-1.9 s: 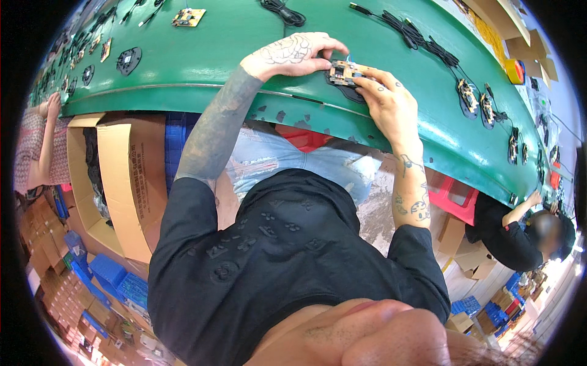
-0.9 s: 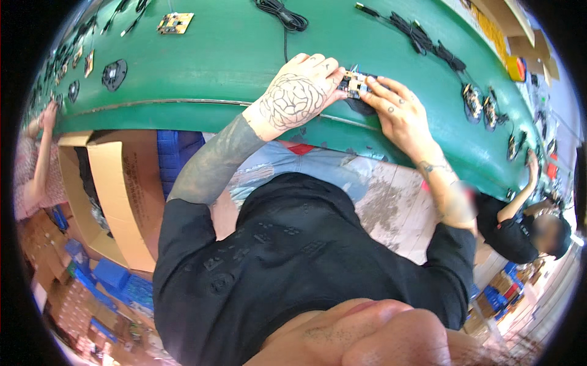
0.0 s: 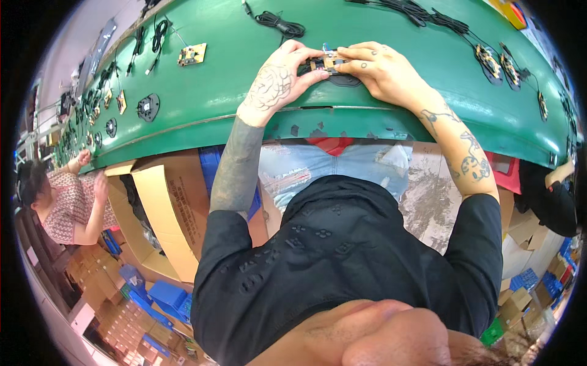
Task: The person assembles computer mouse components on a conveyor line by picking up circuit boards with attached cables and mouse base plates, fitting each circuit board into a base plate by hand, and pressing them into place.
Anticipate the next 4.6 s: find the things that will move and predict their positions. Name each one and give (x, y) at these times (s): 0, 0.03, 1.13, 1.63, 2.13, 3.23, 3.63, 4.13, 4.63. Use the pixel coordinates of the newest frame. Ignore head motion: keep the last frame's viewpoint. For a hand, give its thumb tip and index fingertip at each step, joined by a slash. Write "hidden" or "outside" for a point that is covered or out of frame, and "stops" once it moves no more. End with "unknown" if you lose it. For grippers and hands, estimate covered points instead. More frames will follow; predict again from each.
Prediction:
tan and green circuit board with cable: (330, 63) (328, 64) (340, 60) (347, 62) (351, 62) (366, 68) (360, 60) (415, 52) (461, 52)
black mouse base plate: (339, 76) (339, 77) (350, 74) (357, 75) (360, 76) (368, 75) (363, 66) (418, 61) (465, 62)
tan and green circuit board with cable: (192, 55) (192, 55) (192, 55) (192, 55) (192, 55) (192, 55) (192, 55) (192, 55) (218, 43)
black mouse base plate: (149, 107) (149, 107) (149, 107) (149, 107) (149, 107) (149, 107) (149, 107) (149, 107) (181, 89)
left hand: (324, 73)/(318, 53) (325, 73)/(318, 53) (337, 73)/(329, 53) (341, 75)/(333, 55) (339, 76)/(334, 54) (334, 65)/(329, 62) (336, 51)/(328, 22) (186, 57)/(177, 50) (182, 103)/(168, 90)
right hand: (356, 71)/(338, 64) (358, 72)/(340, 66) (362, 60)/(362, 53) (363, 62)/(360, 52) (366, 59)/(362, 51) (360, 74)/(351, 55) (356, 73)/(350, 60) (431, 27)/(435, 20) (238, 49)/(227, 34)

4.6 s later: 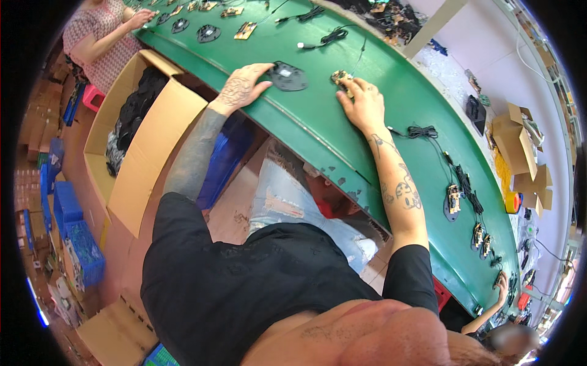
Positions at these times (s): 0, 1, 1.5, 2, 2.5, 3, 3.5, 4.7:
tan and green circuit board with cable: (344, 82) (408, 136) (409, 137) (415, 145) (408, 145) (412, 143) (413, 143) (400, 167)
black mouse base plate: (287, 76) (386, 161) (389, 161) (397, 165) (397, 165) (401, 168) (399, 168) (401, 176)
left hand: (268, 83)/(272, 63) (356, 174)/(371, 149) (377, 181)/(386, 156) (388, 153)/(388, 140) (377, 148)/(370, 142) (383, 151)/(389, 148) (381, 152)/(389, 151) (384, 157)/(396, 154)
right hand: (339, 95)/(344, 80) (415, 139)/(410, 131) (416, 139)/(413, 131) (431, 142)/(417, 134) (404, 147)/(408, 139) (413, 146)/(426, 137) (397, 168)/(400, 164) (403, 180)/(403, 168)

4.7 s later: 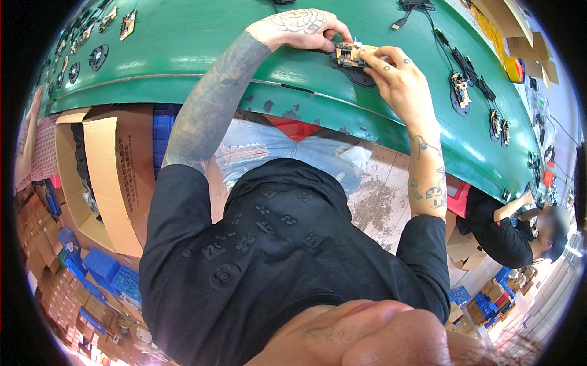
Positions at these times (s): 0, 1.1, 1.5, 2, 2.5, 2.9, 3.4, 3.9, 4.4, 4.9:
tan and green circuit board with cable: (355, 56) (350, 56) (336, 58) (348, 61) (351, 61) (354, 63) (361, 66) (359, 59) (458, 78) (458, 78)
black mouse base plate: (358, 70) (358, 70) (344, 70) (354, 73) (357, 74) (359, 76) (366, 79) (360, 69) (457, 87) (457, 87)
black mouse base plate: (98, 57) (98, 57) (98, 57) (98, 57) (98, 57) (98, 57) (98, 57) (98, 57) (107, 53) (131, 60)
left hand: (331, 51)/(348, 41) (345, 66)/(342, 46) (330, 66)/(334, 46) (333, 67)/(337, 44) (315, 57)/(314, 53) (320, 55)/(321, 53) (330, 56)/(329, 50) (340, 46)/(333, 23) (115, 44)/(113, 31) (140, 62)/(135, 50)
right hand: (366, 72)/(360, 57) (375, 78)/(358, 56) (363, 78)/(345, 61) (369, 65)/(370, 56) (364, 69)/(368, 60) (366, 70)/(369, 62) (372, 73)/(373, 64) (351, 69)/(352, 58) (401, 32)/(407, 23) (154, 28)/(163, 7)

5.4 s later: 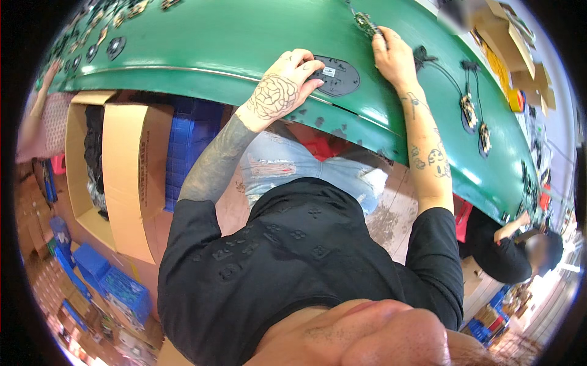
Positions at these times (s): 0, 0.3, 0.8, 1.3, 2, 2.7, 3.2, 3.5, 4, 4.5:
tan and green circuit board with cable: (366, 25) (400, 38) (391, 53) (381, 62) (377, 60) (367, 90) (369, 91) (369, 92) (370, 90) (374, 82)
black mouse base plate: (333, 75) (361, 86) (366, 93) (366, 93) (372, 95) (369, 102) (371, 103) (372, 105) (372, 104) (374, 94)
left hand: (318, 82)/(321, 66) (341, 92)/(345, 76) (356, 56)/(354, 34) (335, 74)/(327, 71) (336, 80)/(350, 74) (341, 82)/(355, 74) (343, 92)/(355, 78) (343, 100)/(355, 82) (357, 99)/(360, 82) (354, 86)/(358, 65)
right hand: (374, 34)/(376, 27) (400, 45)/(405, 42) (391, 54)/(381, 50) (367, 66)/(378, 62) (366, 64)/(382, 55) (371, 105)/(367, 92) (384, 111)/(371, 95) (387, 113)/(370, 97) (387, 114)/(369, 96) (381, 98)/(380, 82)

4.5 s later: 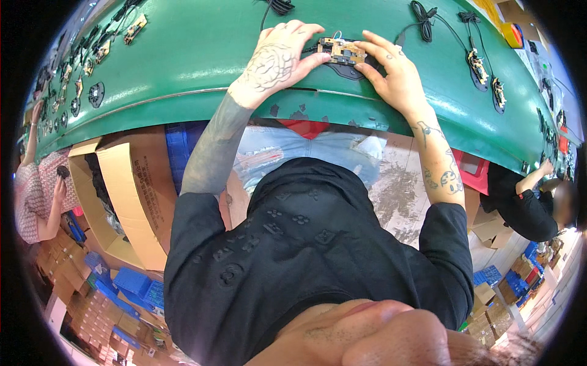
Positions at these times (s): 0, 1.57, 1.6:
left hand: (324, 59)/(323, 34) (311, 59)/(322, 50) (310, 59)/(320, 50)
right hand: (362, 64)/(355, 46) (345, 64)/(343, 49) (337, 69)/(333, 52)

